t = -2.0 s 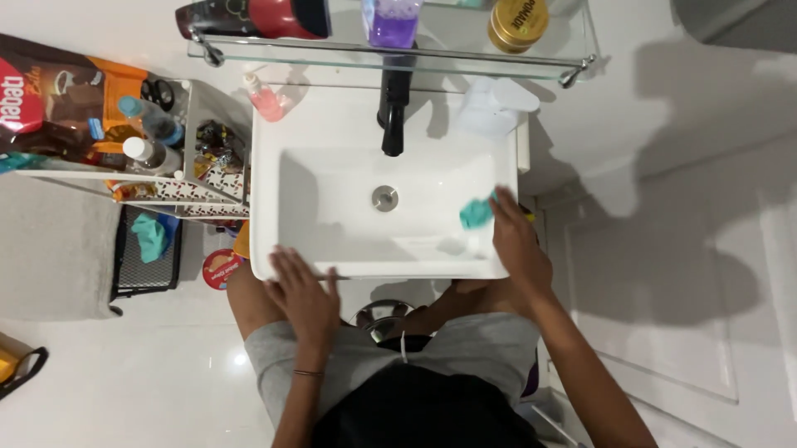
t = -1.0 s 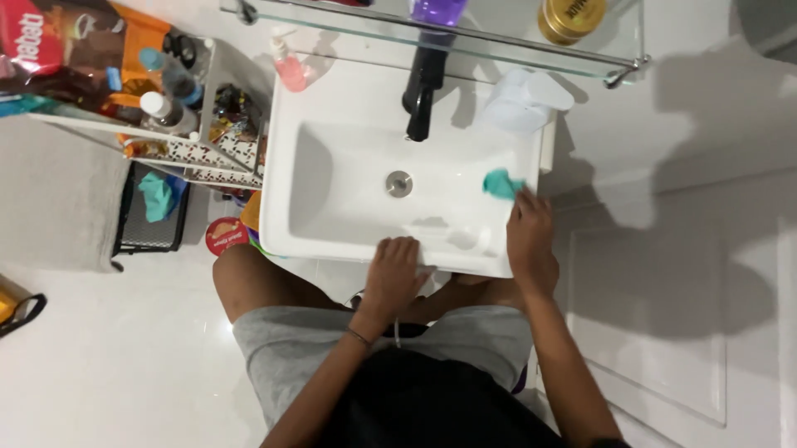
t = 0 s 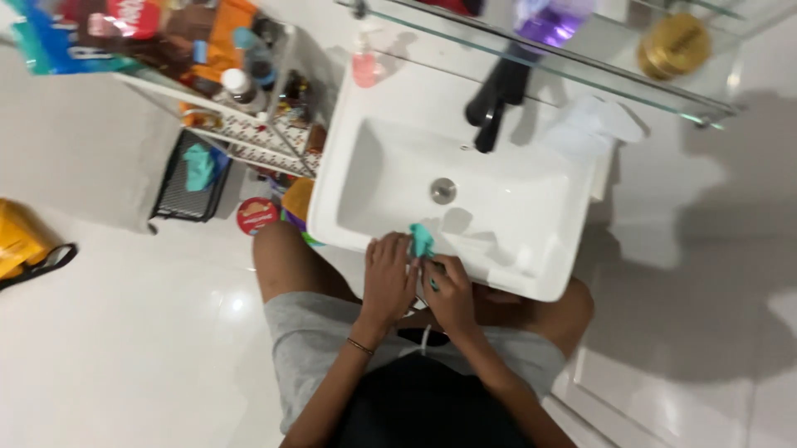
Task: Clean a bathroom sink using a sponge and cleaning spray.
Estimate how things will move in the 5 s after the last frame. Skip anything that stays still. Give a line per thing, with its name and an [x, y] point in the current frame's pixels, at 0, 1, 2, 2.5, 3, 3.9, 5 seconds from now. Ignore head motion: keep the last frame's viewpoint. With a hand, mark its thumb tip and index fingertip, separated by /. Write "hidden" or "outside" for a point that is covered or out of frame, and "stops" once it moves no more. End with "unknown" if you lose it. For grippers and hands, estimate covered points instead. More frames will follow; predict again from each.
teal cleaning cloth: [421, 241] [302, 210] [407, 228] [371, 139] [357, 226] [441, 213] [376, 187]
left hand: [416, 262]/[405, 237] [323, 242]/[302, 219] [320, 240]/[299, 218] [321, 242]/[299, 219] [319, 239]/[300, 217] [321, 238]/[302, 214] [341, 237]/[303, 206]
right hand: [428, 269]/[429, 261] [330, 233]/[302, 207] [426, 244]/[417, 236] [369, 153]/[369, 147] [363, 229]/[361, 226] [464, 218]/[456, 213] [380, 208]/[376, 200]

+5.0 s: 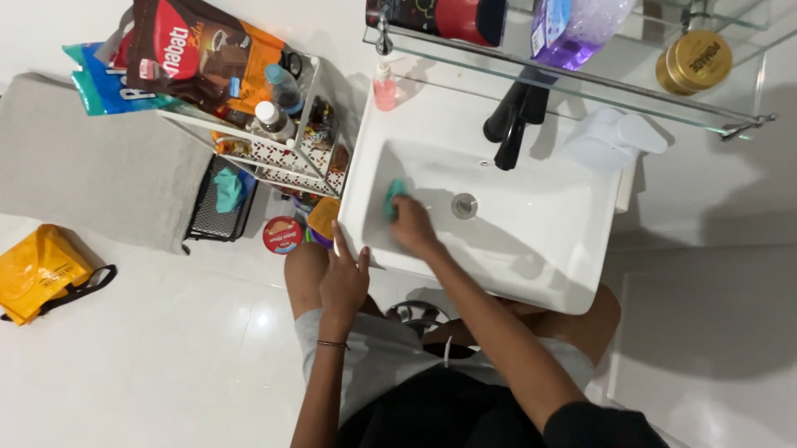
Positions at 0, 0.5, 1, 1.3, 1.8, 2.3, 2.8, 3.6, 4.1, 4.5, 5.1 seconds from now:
teal cleaning cloth: [395, 199] [464, 196] [474, 214] [415, 185] [395, 207] [398, 221] [440, 193] [355, 237] [354, 169] [410, 206] [476, 213]
left hand: [366, 251]/[328, 222] [372, 253]/[321, 226] [372, 253]/[321, 225] [373, 251]/[322, 224] [384, 260]/[322, 224] [390, 267]/[323, 225] [387, 264]/[319, 225] [368, 275]/[343, 238] [388, 270]/[322, 233] stops
right hand: [400, 219]/[396, 211] [482, 206]/[481, 200] [488, 224]/[483, 216] [420, 197]/[421, 186] [401, 219]/[398, 205] [405, 234]/[403, 230] [426, 233]/[435, 202] [354, 283]/[359, 246] [346, 216]/[356, 173] [378, 222]/[396, 205] [464, 241]/[478, 212]

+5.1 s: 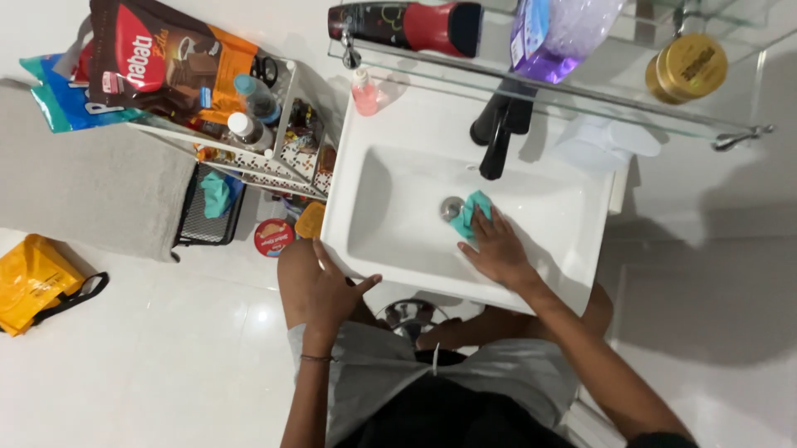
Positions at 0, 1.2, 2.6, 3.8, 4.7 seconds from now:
teal cleaning cloth: [472, 214] [575, 229] [374, 265] [386, 170] [436, 235]
left hand: [381, 277]/[311, 241] [458, 309]/[439, 260] [315, 291]/[323, 266] [313, 290]/[314, 258] [319, 284]/[315, 257]
right hand: [460, 243]/[473, 213] [552, 253]/[576, 228] [368, 314]/[378, 263] [349, 190]/[389, 167] [415, 252]/[424, 234]

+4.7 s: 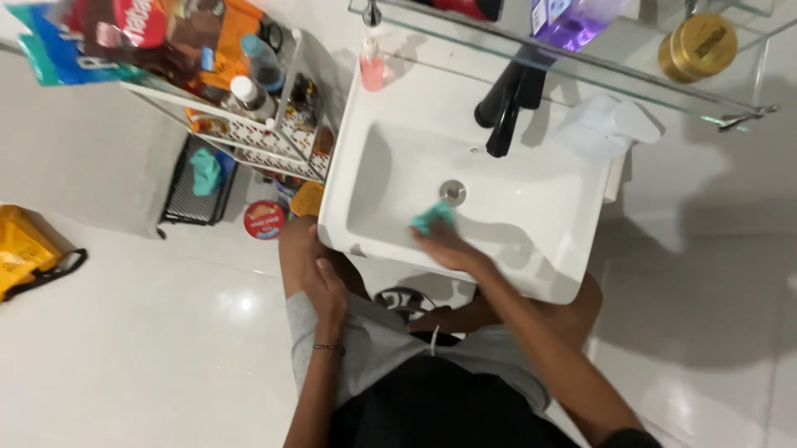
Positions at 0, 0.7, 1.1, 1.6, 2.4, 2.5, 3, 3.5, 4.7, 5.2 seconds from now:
teal cleaning cloth: [435, 219] [481, 199] [481, 208] [429, 232] [559, 267] [572, 227] [567, 282] [515, 260] [452, 239] [448, 222]
left hand: [318, 255]/[314, 229] [470, 292]/[461, 258] [374, 236]/[367, 221] [371, 215]/[364, 171] [346, 214]/[320, 180] [340, 214]/[316, 187] [323, 219]/[317, 200] [324, 214]/[322, 196] [321, 218]/[320, 199] [321, 222]/[321, 203]
right hand: [413, 234]/[421, 218] [443, 226]/[466, 197] [460, 232]/[471, 206] [428, 251]/[429, 233] [546, 284]/[560, 261] [552, 251]/[569, 228] [555, 294]/[561, 280] [525, 268]/[521, 250] [446, 234]/[455, 224] [441, 221]/[448, 213]

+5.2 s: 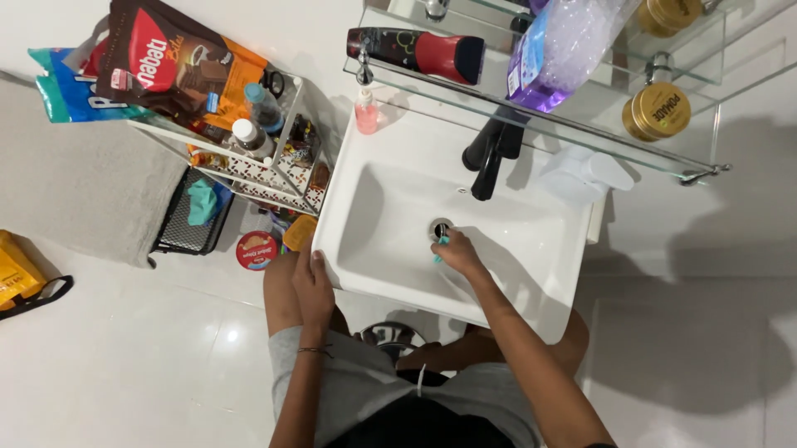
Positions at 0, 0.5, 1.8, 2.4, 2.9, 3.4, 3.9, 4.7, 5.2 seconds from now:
teal cleaning cloth: [441, 248] [560, 251] [487, 281] [494, 259] [349, 228] [367, 190] [375, 187] [397, 150] [346, 250]
left hand: [315, 252]/[315, 234] [312, 253]/[311, 234] [461, 318]/[455, 287] [337, 233]/[322, 204] [317, 221]/[330, 215] [312, 226]/[325, 223] [318, 224]/[325, 223] [314, 223]/[322, 221] [306, 223]/[322, 222]
right hand: [434, 247]/[441, 239] [547, 261]/[561, 245] [472, 295]/[479, 282] [468, 271]/[484, 264] [335, 281]/[338, 243] [356, 213]/[372, 185] [381, 199]/[379, 182] [403, 167]/[395, 145] [363, 273]/[340, 253]

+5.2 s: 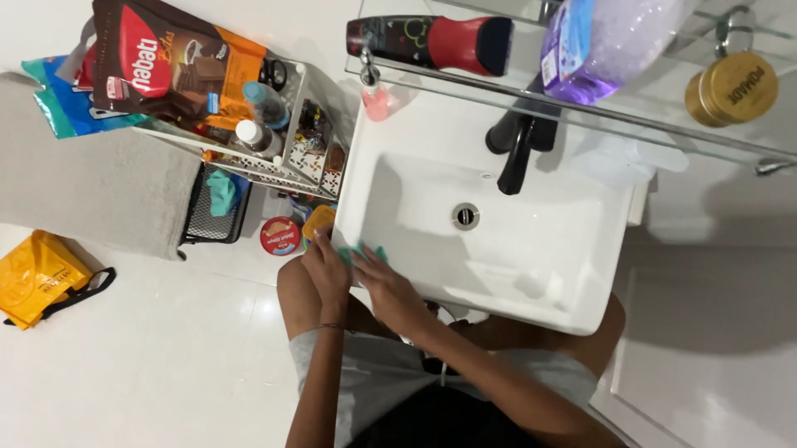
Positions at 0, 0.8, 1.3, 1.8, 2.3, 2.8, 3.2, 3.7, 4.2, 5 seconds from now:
teal cleaning cloth: [361, 255] [431, 260] [443, 246] [472, 280] [567, 295] [571, 281] [597, 223] [559, 298] [523, 283] [501, 266]
left hand: [318, 229]/[336, 225] [320, 231]/[334, 229] [324, 234]/[336, 229] [317, 231]/[334, 227] [318, 240]/[332, 235] [327, 243]/[335, 241] [313, 234]/[330, 233] [305, 239]/[318, 257] [319, 235]/[334, 250] [349, 235]/[334, 230]
right hand: [380, 278]/[355, 258] [434, 277]/[437, 258] [444, 246]/[457, 218] [487, 290]/[479, 277] [559, 316]/[572, 291] [570, 303]/[581, 282] [594, 248]/[607, 224] [561, 321]/[571, 294] [500, 305]/[521, 280] [477, 276]/[487, 256]

